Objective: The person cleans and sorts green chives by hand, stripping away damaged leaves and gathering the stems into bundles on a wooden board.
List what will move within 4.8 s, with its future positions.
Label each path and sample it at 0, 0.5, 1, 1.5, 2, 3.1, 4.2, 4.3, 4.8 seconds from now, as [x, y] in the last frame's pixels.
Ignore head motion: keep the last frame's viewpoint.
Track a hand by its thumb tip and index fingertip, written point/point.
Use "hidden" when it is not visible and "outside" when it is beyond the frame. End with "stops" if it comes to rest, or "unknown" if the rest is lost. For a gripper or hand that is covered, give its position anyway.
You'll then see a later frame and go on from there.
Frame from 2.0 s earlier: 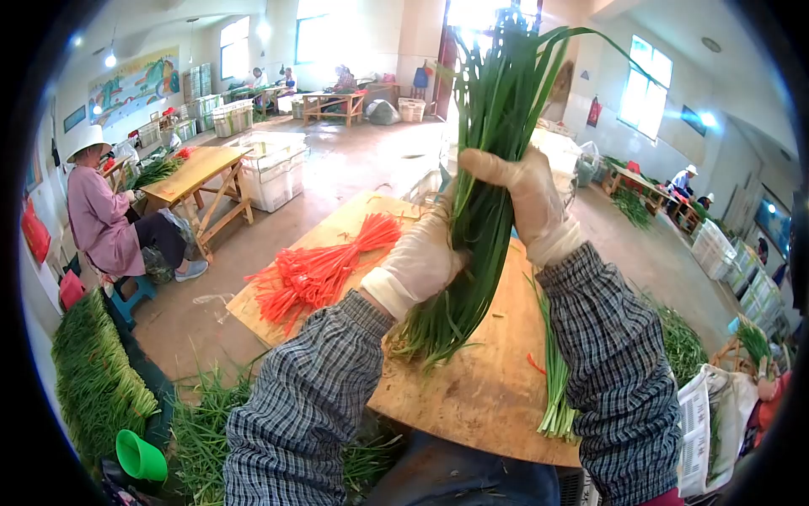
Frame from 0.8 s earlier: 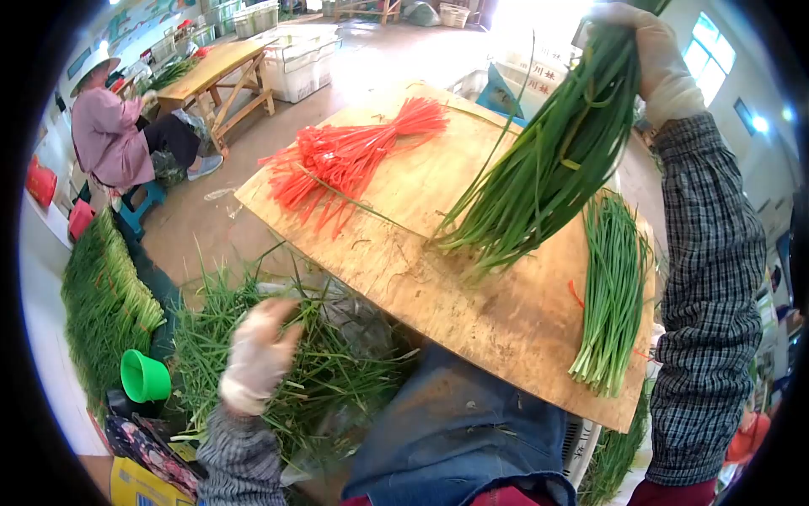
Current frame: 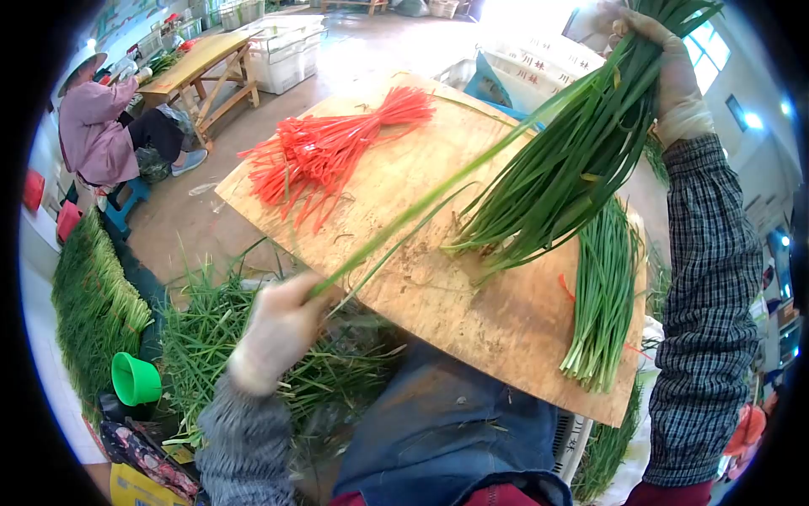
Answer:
large bunch of untrimmed chives: [575, 152] [578, 158] [586, 179] [389, 277] [462, 228] [433, 263] stops
small bunch of cleaned chives: hidden hidden hidden hidden hidden hidden [502, 325] [504, 330] [519, 339]
left hand: [330, 295]/[332, 290] [351, 354]/[354, 331] [471, 267]/[467, 223] [237, 397]/[236, 362] [218, 377]/[216, 366] [302, 390]/[308, 377] [261, 409]/[265, 404] [254, 410]/[242, 400] [415, 355]/[419, 340]
right hand: [628, 12]/[614, 17] [639, 23]/[616, 15] [673, 36]/[649, 26] [537, 73]/[521, 73] outside [539, 129]/[543, 137] [477, 371]/[454, 368] [483, 373]/[458, 371] [505, 375]/[481, 369]

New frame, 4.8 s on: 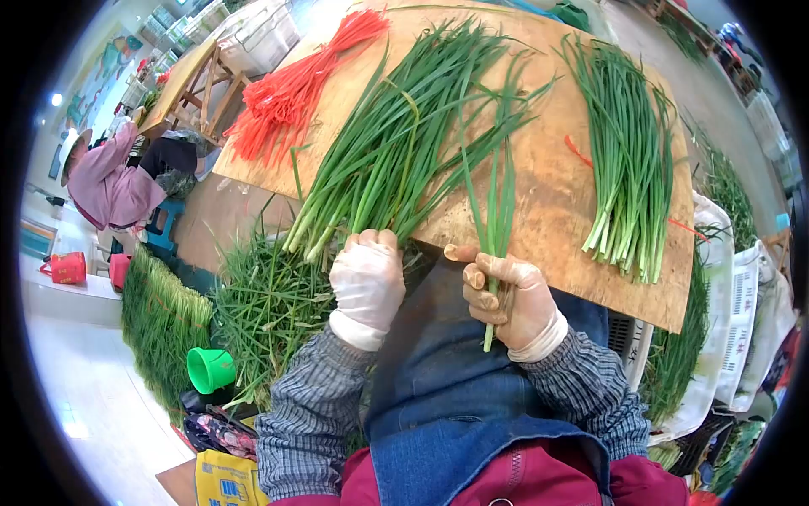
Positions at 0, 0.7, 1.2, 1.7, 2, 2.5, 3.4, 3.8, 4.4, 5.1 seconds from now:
small bunch of cleaned chives: [496, 209] [479, 198] [488, 208] [471, 207] [469, 207] [481, 206] [495, 178] [468, 182] [454, 195] [487, 179]
left hand: [395, 253]/[389, 235] [414, 276]/[421, 276] [424, 280]/[431, 288] [451, 291]/[449, 287] [449, 285]/[446, 283] [389, 290]/[391, 292] [406, 250]/[397, 235] [383, 256]/[370, 247] [235, 360]/[240, 360] [396, 244]/[391, 236]
right hand: [486, 257]/[456, 253] [467, 259]/[456, 251] [467, 253]/[455, 250] [444, 264]/[446, 254] [447, 260]/[450, 255] [470, 261]/[464, 258] [483, 223]/[460, 230] [442, 233]/[436, 239] [443, 248]/[427, 242] [490, 222]/[460, 217]

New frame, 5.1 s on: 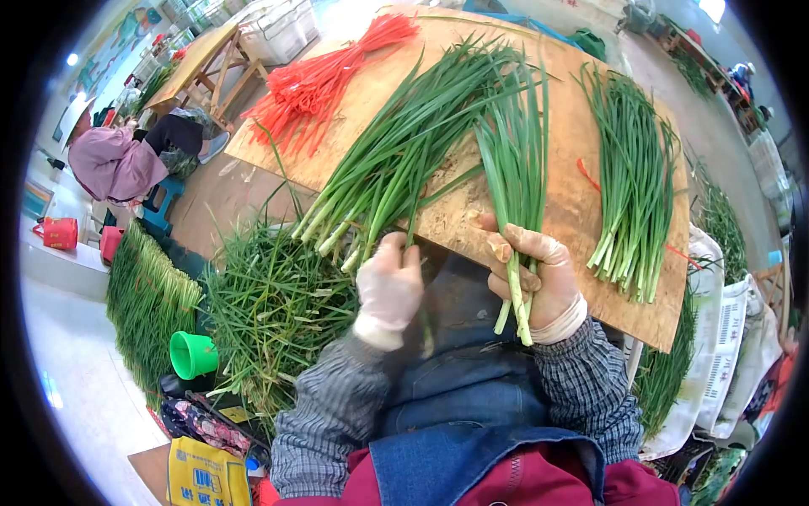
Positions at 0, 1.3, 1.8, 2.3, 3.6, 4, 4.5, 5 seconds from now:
small bunch of cleaned chives: [516, 190] [490, 192] [479, 197] [480, 195] [491, 197] [487, 203] [499, 203] [510, 208]
left hand: [412, 244]/[407, 236] [366, 246]/[371, 224] [390, 268]/[396, 251] [444, 284]/[426, 266] [315, 317]/[317, 303] [468, 296]/[469, 303] [465, 309]/[455, 305] [424, 288]/[411, 275]
right hand: [515, 230]/[486, 222] [476, 237]/[452, 234] [454, 250]/[448, 248] [450, 252]/[449, 241] [478, 244]/[468, 242] [474, 241]/[450, 239] [480, 249]/[465, 245] [494, 248]/[480, 244]

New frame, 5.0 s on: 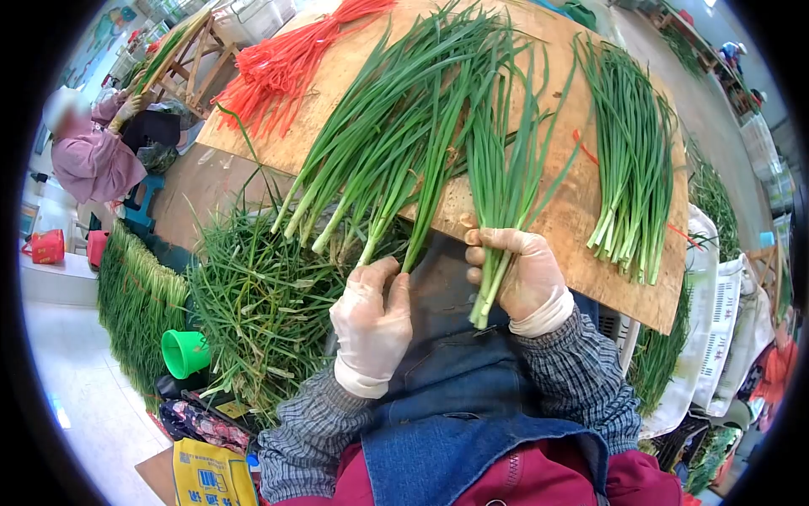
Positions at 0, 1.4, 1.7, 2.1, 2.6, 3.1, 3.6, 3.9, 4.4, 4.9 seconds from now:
small bunch of cleaned chives: [503, 183] [512, 181] [534, 175] [563, 183] [615, 124] [482, 170] [488, 176] [499, 177] [489, 179] [486, 180]
left hand: [410, 276]/[395, 262] [432, 212]/[426, 173] [495, 146]/[496, 139] [134, 129]/[139, 118] [234, 308]/[231, 288] [417, 281]/[416, 273] [413, 268]/[418, 272] [407, 260]/[414, 271] [438, 276]/[438, 260] [287, 330]/[285, 321]
right hand: [487, 229]/[470, 224] [503, 225]/[475, 228] [540, 238]/[494, 239] [588, 275]/[529, 269] [636, 156]/[596, 137] [444, 238]/[442, 245] [448, 251]/[444, 248] [458, 249]/[454, 239] [447, 244]/[441, 233] [450, 237]/[444, 230]

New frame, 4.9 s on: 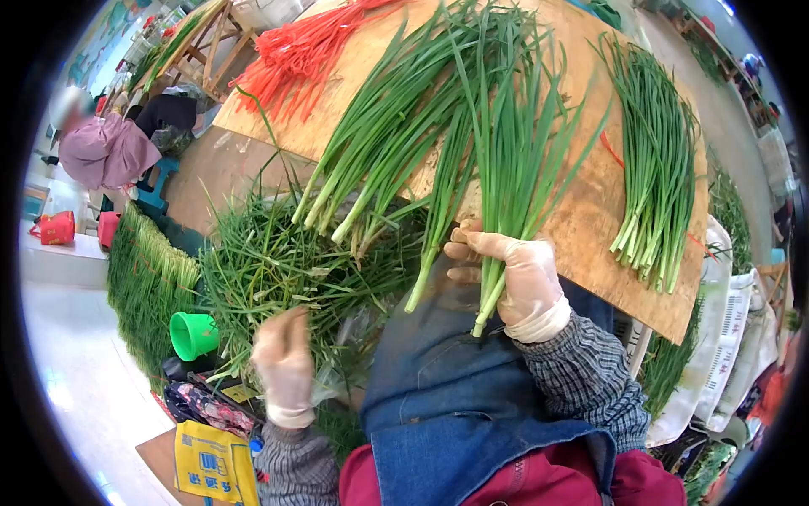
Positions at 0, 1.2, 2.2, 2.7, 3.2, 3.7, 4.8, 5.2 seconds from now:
small bunch of cleaned chives: [516, 177] [525, 180] [590, 196] [520, 170] [551, 170] [543, 176] [554, 164] [554, 164]
single chive stalk: hidden hidden hidden hidden hidden hidden [397, 169] [463, 181]
left hand: [302, 320]/[300, 311] [341, 280]/[324, 276] [403, 227]/[411, 225] [471, 254]/[462, 220] [448, 295]/[442, 235] [480, 267]/[475, 269] [366, 238]/[357, 219] [409, 286]/[414, 258]
right hand: [477, 234]/[470, 226] [487, 248]/[478, 235] [578, 252]/[548, 215] [480, 234]/[477, 232] [507, 226]/[503, 224] [505, 232]/[497, 231] [620, 189]/[616, 178] [452, 230]/[442, 234]

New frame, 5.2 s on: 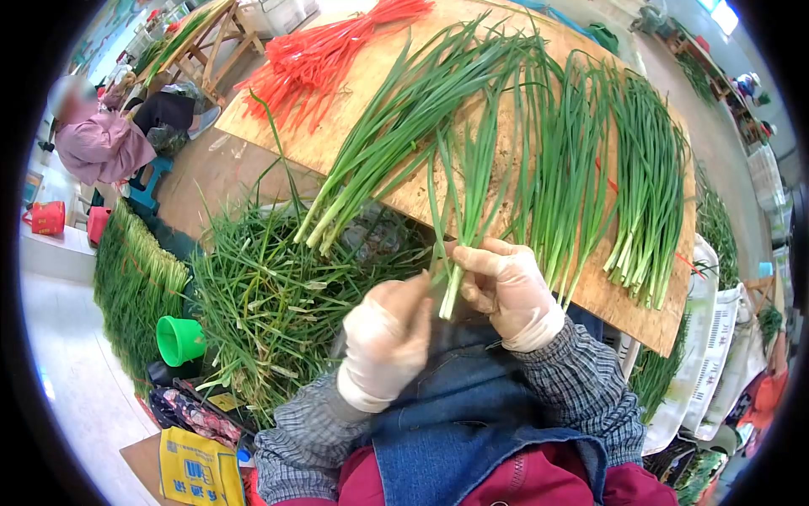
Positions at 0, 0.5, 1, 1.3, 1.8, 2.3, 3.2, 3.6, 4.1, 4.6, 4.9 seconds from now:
large bunch of untrimmed chives: [392, 124] [392, 124] [392, 124] [392, 124] [392, 124] [392, 124] [392, 124] [392, 124] [392, 124] [402, 122] [422, 168]
small bunch of cleaned chives: [565, 183] [565, 183] [565, 183] [565, 183] [565, 183] [565, 183] [565, 183] [565, 183] [564, 177] [548, 171] [548, 171]
single chive stalk: [474, 202] [462, 219] [476, 215] [483, 210] [479, 217] [481, 219] [601, 207] hidden hidden hidden hidden
left hand: [419, 301]/[426, 274] [447, 281]/[452, 290] [445, 271]/[445, 278] [414, 269]/[420, 273] [463, 276]/[456, 278] [463, 265]/[462, 269] [260, 344]/[265, 345] [449, 288]/[432, 264] [245, 354]/[255, 352] [335, 234]/[324, 228] [386, 287]/[381, 271]
right hand: [462, 249]/[451, 252] [462, 259]/[447, 259] [468, 261]/[461, 258] [483, 263]/[463, 243] [470, 251]/[462, 245] [479, 255]/[469, 249] [600, 246]/[586, 228] [577, 236]/[588, 210] [536, 236]/[559, 190] [434, 271]/[425, 267] [408, 252]/[400, 259]

